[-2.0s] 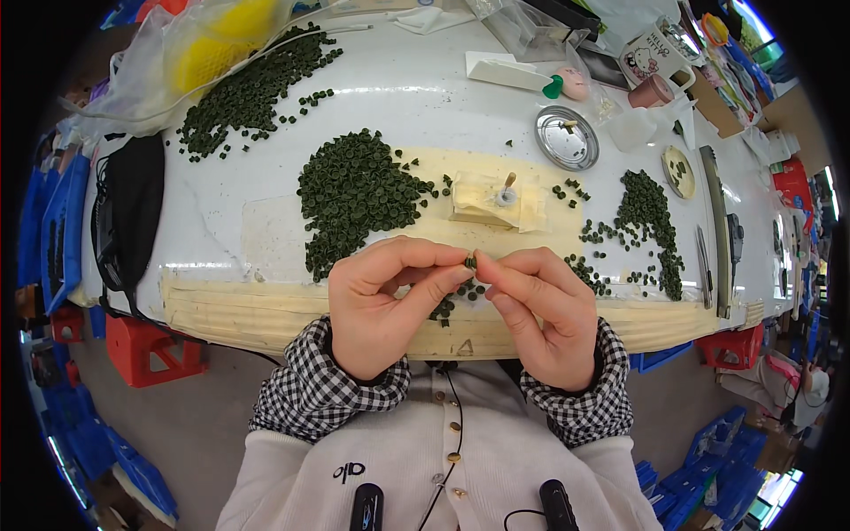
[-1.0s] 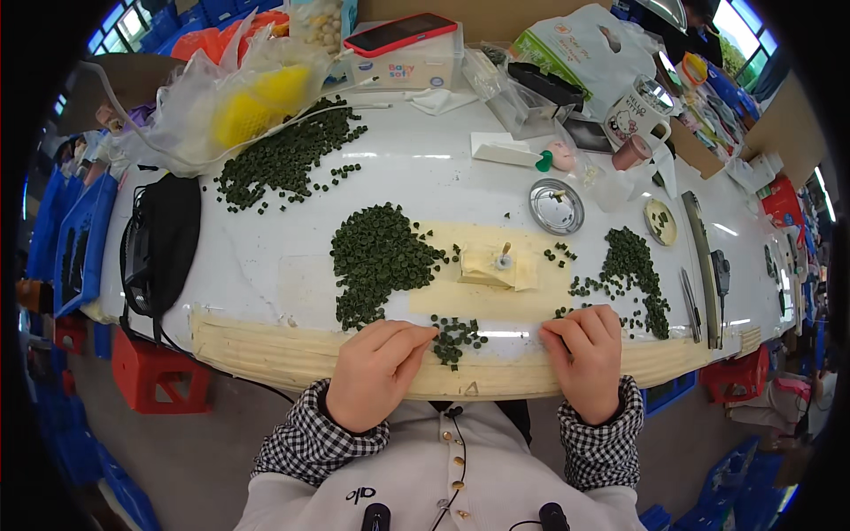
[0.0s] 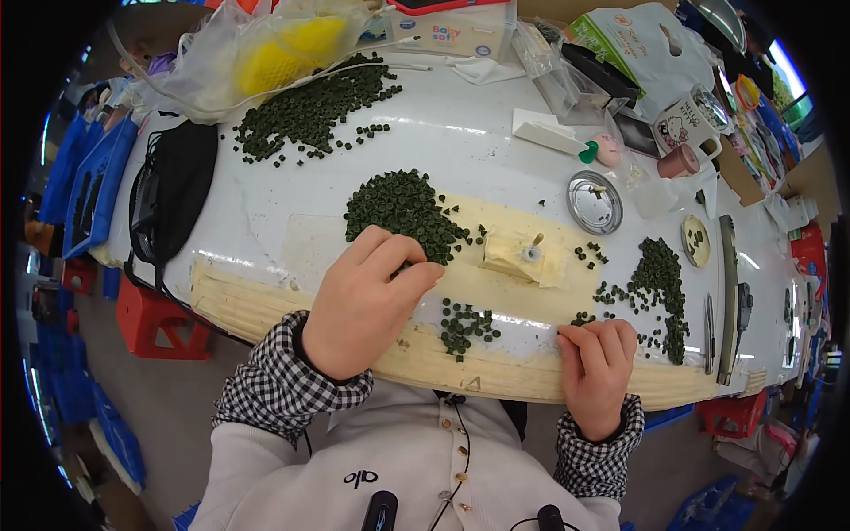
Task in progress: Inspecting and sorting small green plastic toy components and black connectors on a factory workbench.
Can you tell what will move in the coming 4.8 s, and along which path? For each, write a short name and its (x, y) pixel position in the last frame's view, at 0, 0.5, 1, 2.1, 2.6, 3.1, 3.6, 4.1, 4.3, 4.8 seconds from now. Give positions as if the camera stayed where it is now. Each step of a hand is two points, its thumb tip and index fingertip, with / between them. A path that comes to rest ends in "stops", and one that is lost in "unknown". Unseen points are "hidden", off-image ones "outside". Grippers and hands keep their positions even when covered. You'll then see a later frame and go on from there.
left hand: (419, 284)/(430, 270) (423, 270)/(427, 261) (393, 255)/(401, 240) (415, 279)/(428, 269) (478, 253)/(486, 228) (446, 242)/(445, 240) (463, 258)/(462, 249) (409, 292)/(436, 279) (398, 286)/(418, 272) (462, 314)/(480, 289)
right hand: (564, 340)/(571, 331) (562, 343)/(569, 334) (569, 341)/(575, 330) (578, 339)/(582, 328) (581, 338)/(584, 326) (576, 341)/(581, 328) (580, 336)/(586, 325) (582, 335)/(589, 324) (576, 342)/(586, 326) (552, 333)/(544, 307)

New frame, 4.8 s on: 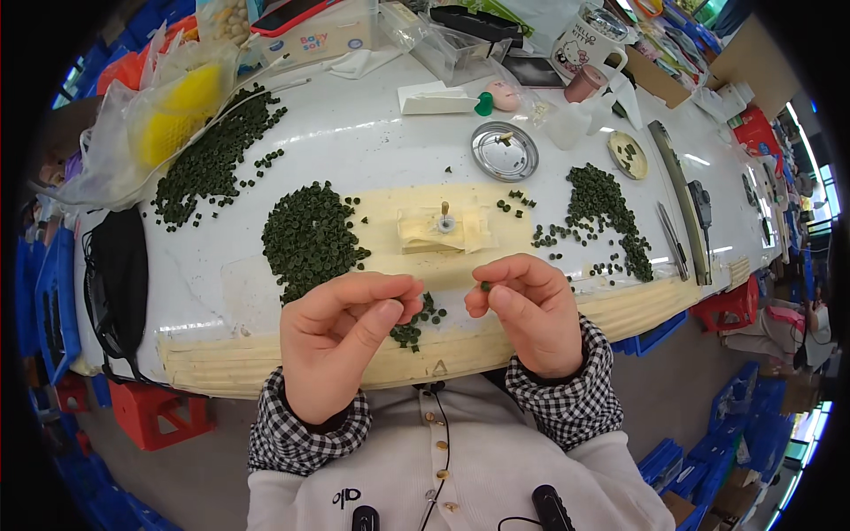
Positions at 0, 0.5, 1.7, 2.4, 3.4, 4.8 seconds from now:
small green plastic cone: hidden (418, 285) (426, 285) (423, 281) (440, 294) (432, 292)
small green plastic disc: (486, 285) (458, 287) hidden hidden hidden hidden
left hand: (390, 308)/(400, 278) (406, 297)/(422, 268) (413, 305)/(411, 281) (410, 299)/(410, 277) (424, 311)/(427, 291) (416, 304)/(419, 291)
right hand: (493, 296)/(475, 274) (458, 303)/(454, 279) (439, 308)/(428, 265) (441, 313)/(425, 277) (448, 301)/(449, 284) (445, 296)/(442, 282)

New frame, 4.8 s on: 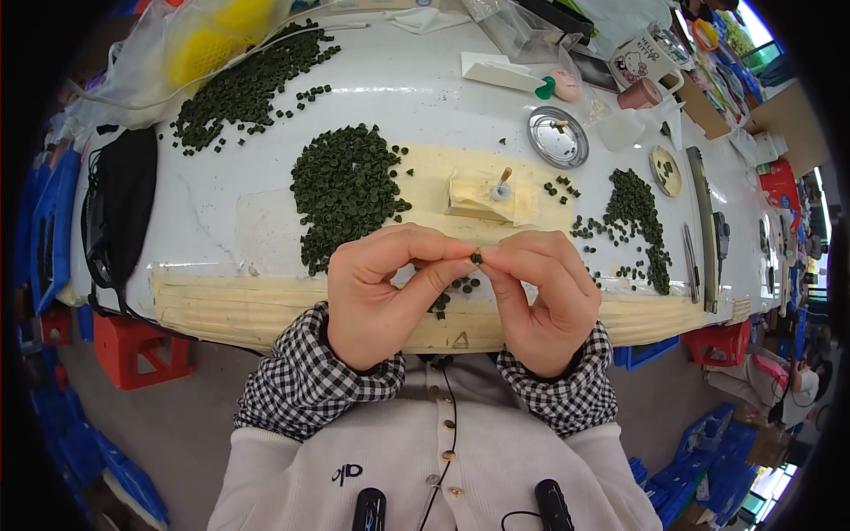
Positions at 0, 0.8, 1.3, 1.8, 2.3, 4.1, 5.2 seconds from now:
small green plastic cone: (475, 258) (475, 253) (473, 257) (471, 256) (473, 255) (462, 244) (456, 242)
left hand: (454, 268)/(462, 254) (457, 264)/(465, 245) (455, 267)/(463, 248) (457, 267)/(461, 248) (456, 267)/(460, 247) (445, 254)/(451, 236) (436, 252)/(443, 233)
right hand: (487, 264)/(492, 248) (484, 262)/(489, 243) (481, 270)/(487, 249) (483, 265)/(489, 249) (483, 266)/(489, 250) (506, 218)/(504, 210) (493, 274)/(484, 227)

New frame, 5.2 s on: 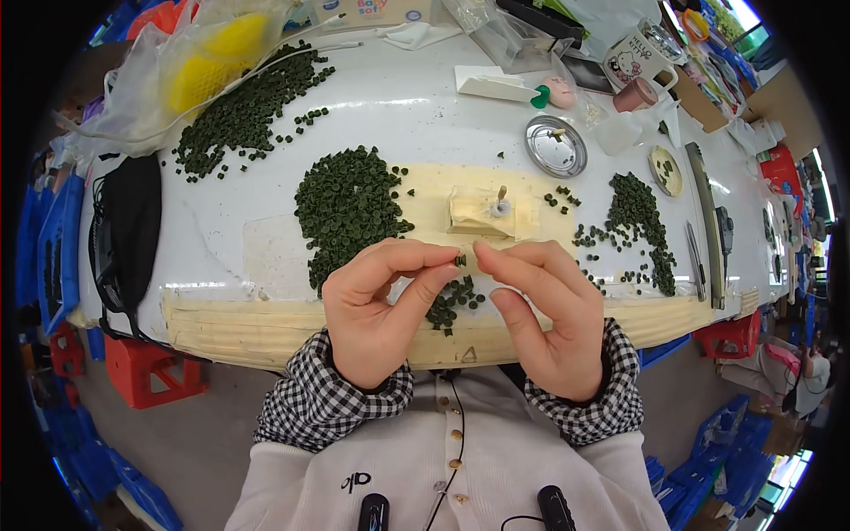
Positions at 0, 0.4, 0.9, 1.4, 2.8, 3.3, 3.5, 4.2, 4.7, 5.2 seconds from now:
small green plastic disc: hidden hidden hidden hidden hidden (502, 279) (496, 275) (482, 272) stops
left hand: (441, 272)/(445, 253) (449, 277)/(455, 256) (447, 279)/(451, 257) (449, 280)/(456, 264) (382, 256)/(378, 248) (453, 284)/(464, 260) (455, 282)/(468, 258) (457, 294)/(465, 265) stops
right hand: (496, 291)/(485, 247) (481, 305)/(466, 261) (488, 305)/(475, 259) (484, 309)/(469, 266) (533, 298)/(538, 288) (500, 295)/(499, 270) (496, 289)/(499, 266) (485, 283)/(486, 265) stops

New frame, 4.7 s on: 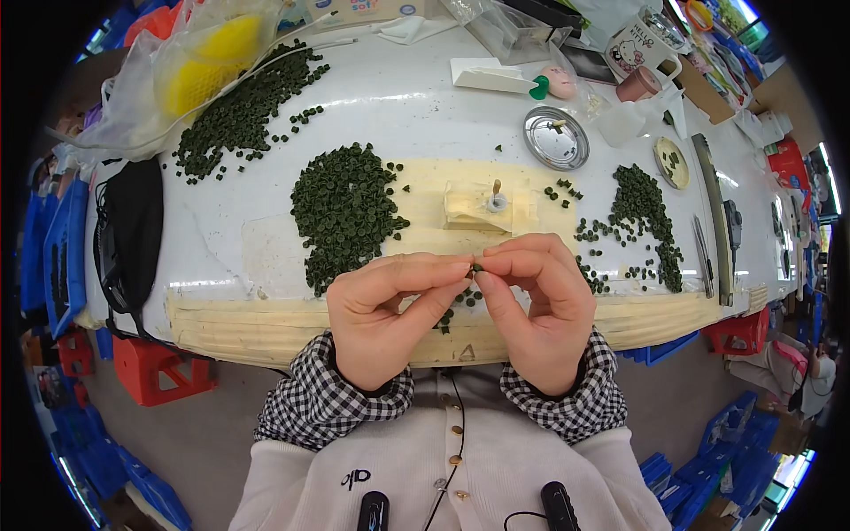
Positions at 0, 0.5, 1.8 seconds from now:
right hand: (481, 280)/(485, 263) (483, 281)/(487, 264) (482, 306)/(471, 265)

